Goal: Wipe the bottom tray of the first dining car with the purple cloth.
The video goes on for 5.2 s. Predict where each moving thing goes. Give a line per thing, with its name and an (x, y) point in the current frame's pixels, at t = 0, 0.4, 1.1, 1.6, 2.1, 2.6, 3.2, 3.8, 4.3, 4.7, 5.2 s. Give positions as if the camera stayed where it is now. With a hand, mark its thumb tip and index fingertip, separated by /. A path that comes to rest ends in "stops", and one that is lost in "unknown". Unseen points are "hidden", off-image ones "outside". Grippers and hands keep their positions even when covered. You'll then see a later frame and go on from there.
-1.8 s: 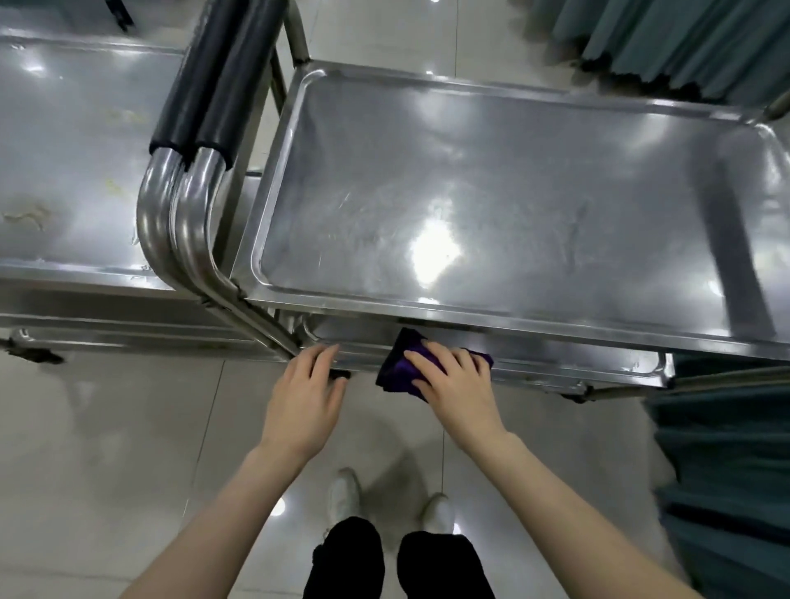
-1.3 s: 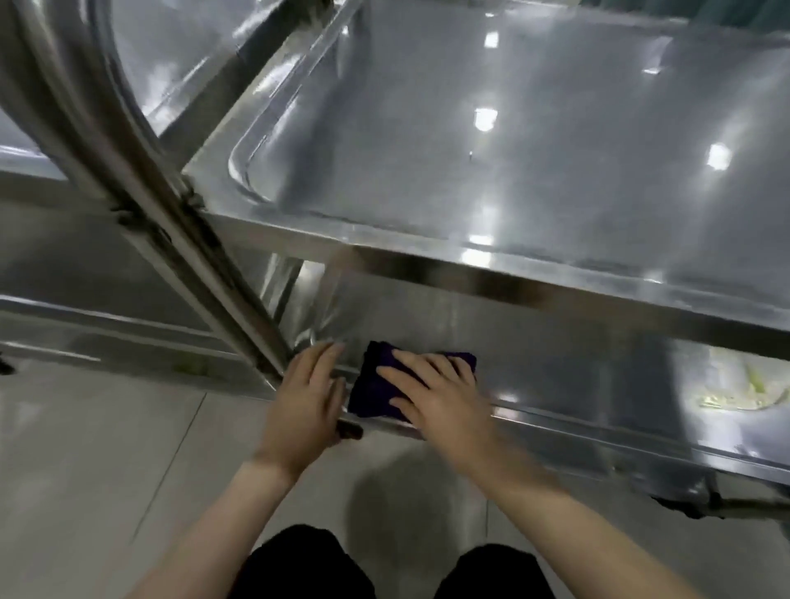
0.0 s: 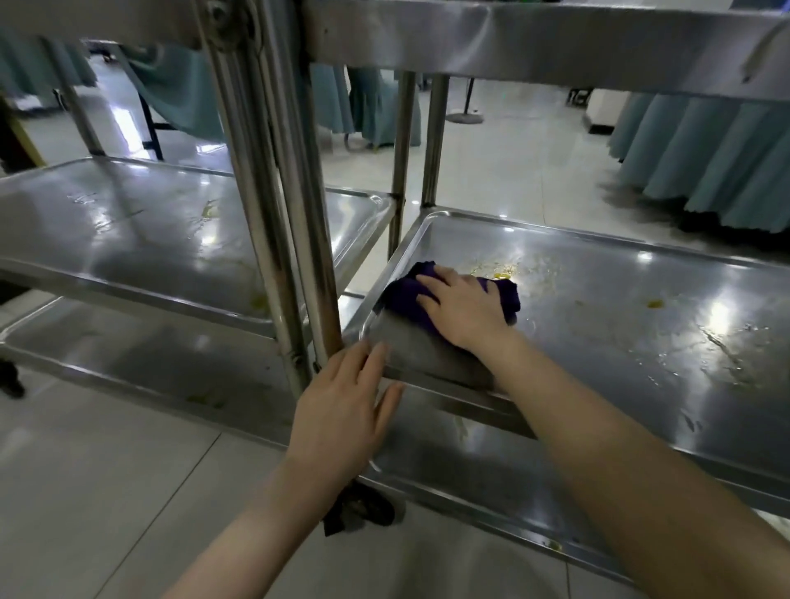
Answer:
purple cloth: (449, 298) (490, 320) (546, 296) (628, 320) (688, 360) (764, 442) outside outside outside outside outside
left hand: (398, 381)/(383, 347) (442, 332)/(432, 303) (497, 330)/(495, 302) (578, 353)/(585, 328) (616, 373)/(613, 348) (633, 399)/(612, 374) (727, 418)/(708, 376) (764, 410)/(723, 375) outside outside outside
right hand: (421, 292)/(418, 275) (461, 318)/(452, 295) (521, 290)/(518, 273) (602, 312)/(597, 292) (658, 353)/(649, 326) (742, 439)/(706, 401) outside outside outside outside outside

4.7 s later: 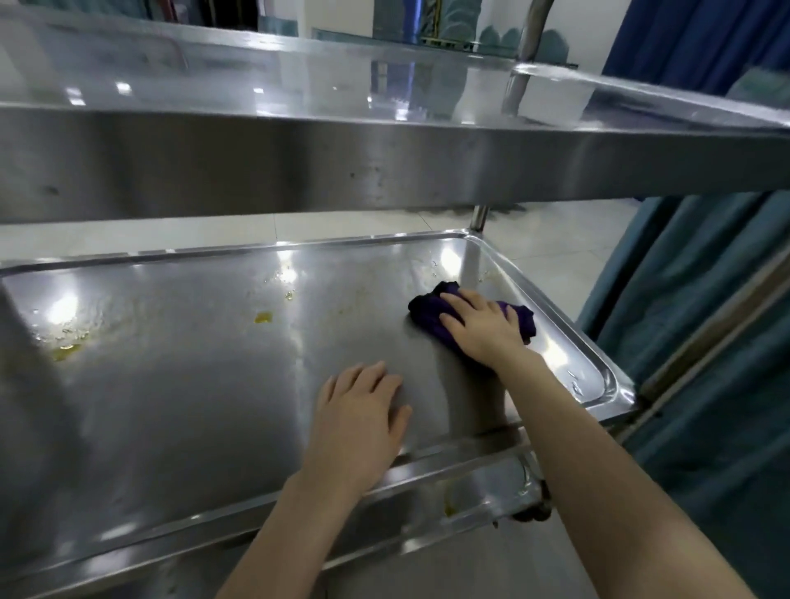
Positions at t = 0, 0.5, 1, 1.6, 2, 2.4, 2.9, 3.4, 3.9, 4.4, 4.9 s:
purple cloth: (469, 321) (511, 358) (562, 389) (379, 334) (471, 328) (395, 337) (141, 424) (252, 384) (317, 369) outside (16, 364)
left hand: (408, 401)/(402, 371) (406, 389)/(406, 370) (405, 388)/(406, 365) (310, 382)/(307, 355) (296, 382)/(297, 355) (169, 416)/(175, 389) outside outside outside outside outside
right hand: (445, 313)/(444, 295) (488, 355)/(482, 329) (544, 388)/(537, 359) (356, 343)/(352, 318) (444, 323)/(446, 303) (370, 339)/(371, 311) (88, 459)/(91, 423) (208, 395)/(217, 362) (280, 369)/(294, 338) outside outside

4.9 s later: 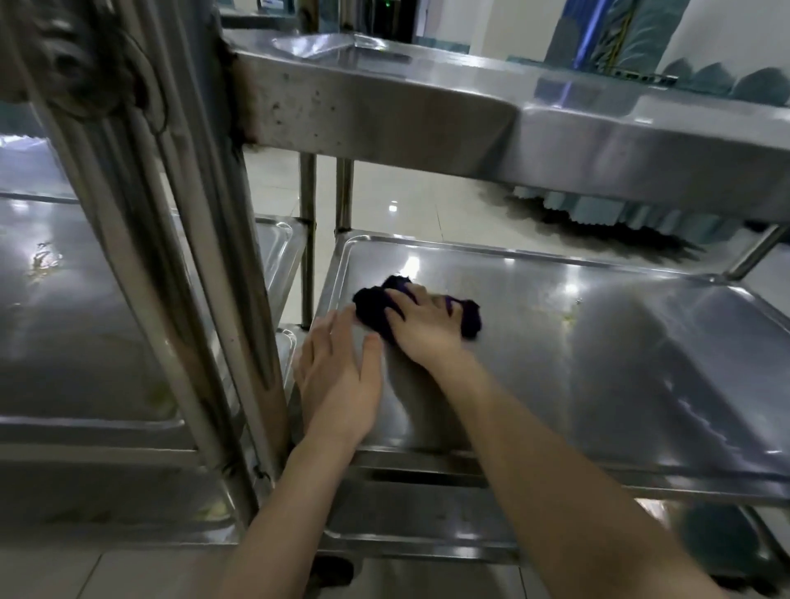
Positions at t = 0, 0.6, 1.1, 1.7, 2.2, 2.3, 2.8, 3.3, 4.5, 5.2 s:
purple cloth: (413, 311) (463, 342) (649, 439) (730, 478) outside outside outside outside (654, 411) hidden
left hand: (368, 334)/(349, 301) (335, 327)/(334, 302) (425, 378)/(413, 348) (556, 435)/(542, 416) (704, 464)/(682, 436) (713, 455)/(707, 428) (755, 457)/(706, 411) (735, 447)/(716, 409) (548, 412)/(537, 377) outside
right hand: (390, 307)/(390, 290) (438, 339)/(437, 316) (619, 434)/(610, 403) (703, 479)/(697, 466) outside (775, 485)/(762, 473) outside outside (635, 419)/(618, 394) unknown

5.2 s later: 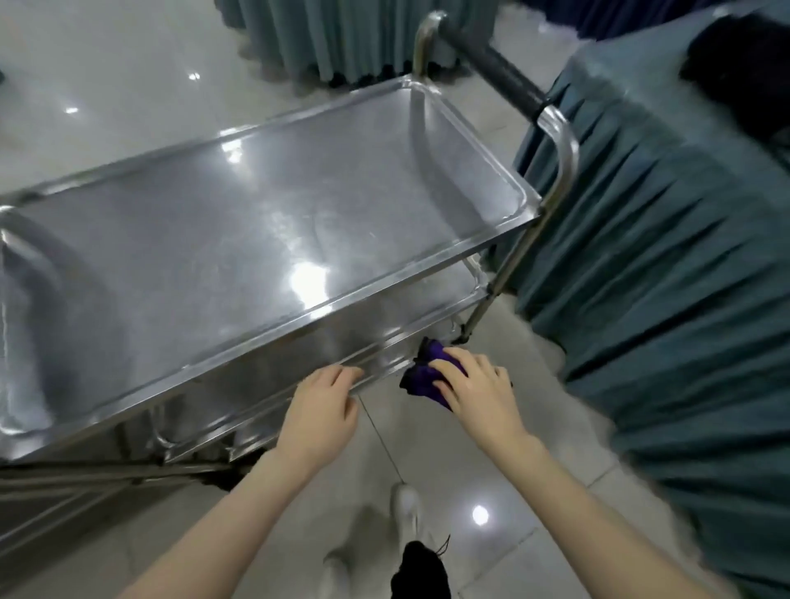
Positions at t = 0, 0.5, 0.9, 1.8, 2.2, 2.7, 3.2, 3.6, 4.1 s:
purple cloth: (444, 374) (717, 245) (767, 112) outside outside outside outside outside outside
left hand: (347, 399)/(359, 373) (512, 233)/(524, 200) (592, 95)/(595, 71) outside outside outside outside outside (154, 7)/(140, 17)
right hand: (443, 394)/(442, 376) (707, 259)/(705, 230) (768, 119)/(759, 99) outside outside outside outside outside outside

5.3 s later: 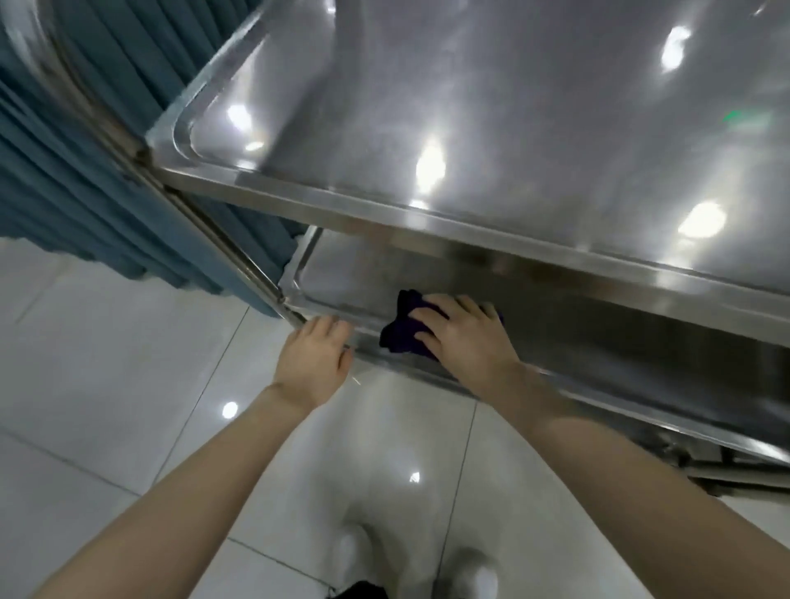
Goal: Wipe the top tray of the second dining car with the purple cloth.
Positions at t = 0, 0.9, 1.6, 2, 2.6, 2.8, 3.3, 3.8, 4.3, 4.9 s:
purple cloth: (426, 326) (426, 232) (390, 233) (393, 225) (380, 217) (349, 219) (366, 197) (379, 228) (426, 269) (508, 286)
left hand: (346, 348)/(347, 327) (343, 276)/(331, 242) (323, 259)/(317, 235) (324, 262)/(313, 233) (323, 262)/(310, 232) (321, 261)/(307, 228) (322, 260)/(307, 230) (318, 261)/(314, 235) (343, 275)/(338, 247) (424, 287)/(425, 265)
right hand: (422, 335)/(420, 317) (403, 238)/(408, 217) (369, 242)/(369, 222) (372, 231)/(373, 213) (363, 225)/(361, 207) (336, 231)/(329, 213) (344, 202)/(345, 186) (359, 233)/(357, 215) (410, 273)/(409, 250) (486, 287)/(492, 262)

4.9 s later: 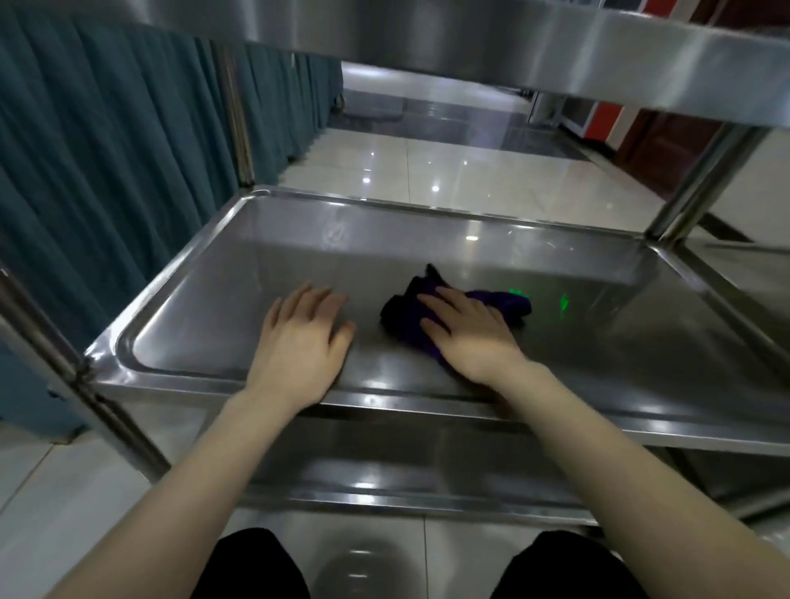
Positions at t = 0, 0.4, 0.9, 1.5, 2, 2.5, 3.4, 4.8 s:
purple cloth: (448, 312) (411, 356) (337, 303) (435, 327) (516, 300) (563, 287) (698, 405) (780, 393)
left hand: (343, 323)/(340, 298) (302, 309)/(301, 282) (283, 301)/(287, 265) (330, 322)/(329, 296) (416, 345)/(401, 325) (502, 362)/(482, 336) (543, 352)/(521, 334) (648, 391)/(621, 372)
right hand: (424, 315)/(421, 290) (395, 379)/(380, 350) (315, 320)/(304, 303) (417, 339)/(407, 314) (485, 302)/(485, 281) (536, 284)/(534, 267) (687, 420)/(654, 387) (756, 387)/(756, 361)

